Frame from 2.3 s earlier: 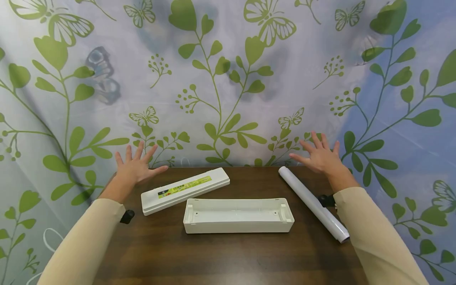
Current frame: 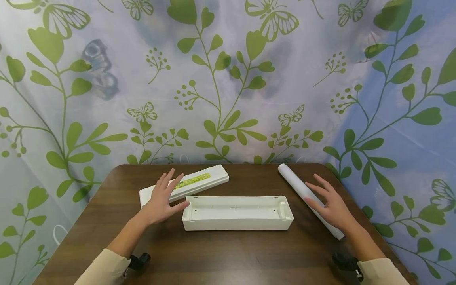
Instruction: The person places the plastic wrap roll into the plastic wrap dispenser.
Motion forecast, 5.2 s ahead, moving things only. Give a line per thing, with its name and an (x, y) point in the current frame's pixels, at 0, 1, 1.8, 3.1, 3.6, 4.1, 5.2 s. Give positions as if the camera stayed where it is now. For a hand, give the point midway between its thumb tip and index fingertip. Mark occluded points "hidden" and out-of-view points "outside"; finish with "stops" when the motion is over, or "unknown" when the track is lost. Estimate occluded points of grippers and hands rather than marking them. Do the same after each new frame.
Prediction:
left hand: (188, 190) (193, 202) (194, 205) (195, 209) stops
right hand: (310, 193) (319, 203) (322, 204) (318, 205) stops

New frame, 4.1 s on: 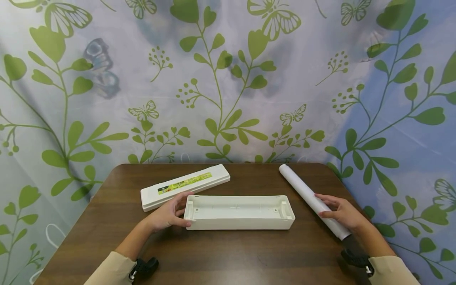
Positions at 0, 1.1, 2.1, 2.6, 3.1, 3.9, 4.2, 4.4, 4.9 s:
white plastic wrap roll: (313, 201) (311, 198) (305, 188) (298, 187) (290, 186) (274, 186) (268, 187) (264, 186) (256, 187)
right hand: (320, 205) (319, 203) (314, 194) (307, 193) (300, 192) (285, 193) (281, 193) (277, 194) (271, 193)

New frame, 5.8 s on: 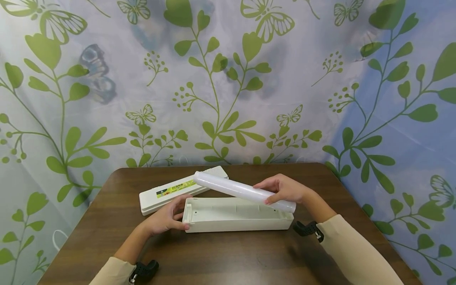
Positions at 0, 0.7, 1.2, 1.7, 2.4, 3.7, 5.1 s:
white plastic wrap roll: (244, 192) (240, 197) (240, 202) (238, 206) (238, 209) stops
right hand: (262, 197) (259, 200) (259, 203) (258, 207) (257, 208) (259, 210) (259, 211)

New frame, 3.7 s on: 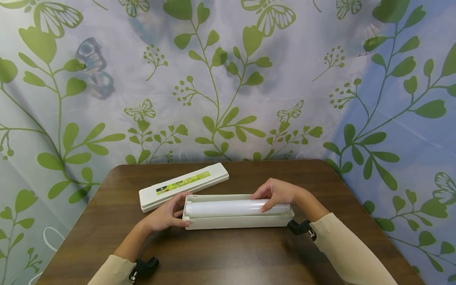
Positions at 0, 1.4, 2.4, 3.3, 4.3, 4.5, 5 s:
right hand: (259, 207) (260, 208) (264, 204) (283, 193) (293, 196) (294, 199) (291, 203)

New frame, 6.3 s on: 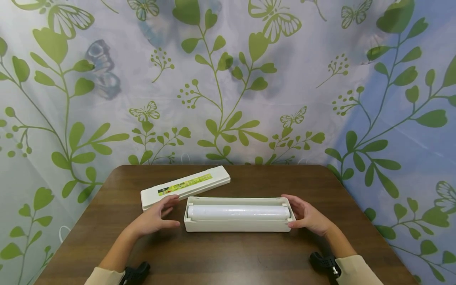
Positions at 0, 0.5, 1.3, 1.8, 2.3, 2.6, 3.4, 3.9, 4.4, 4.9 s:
left hand: (181, 210) (170, 200) (153, 189) (150, 188) (152, 195) (152, 197) stops

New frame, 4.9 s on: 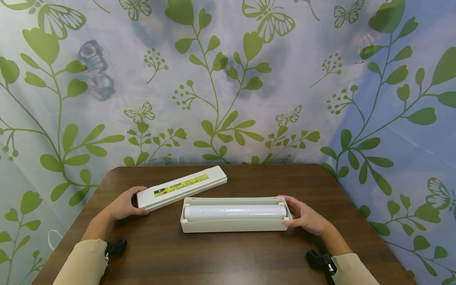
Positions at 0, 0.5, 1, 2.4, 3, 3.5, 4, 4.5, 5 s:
white dispenser lid with green label: (182, 188) (182, 188) (183, 187) (183, 187) (183, 182) (186, 177) (191, 174) (197, 175) (204, 177)
left hand: (150, 200) (150, 201) (151, 200) (152, 198) (151, 195) (153, 192) (156, 191) (161, 191) (166, 191)
right hand: (284, 211) (284, 211) (284, 211) (284, 211) (284, 211) (284, 211) (286, 207) (283, 193) (270, 181)

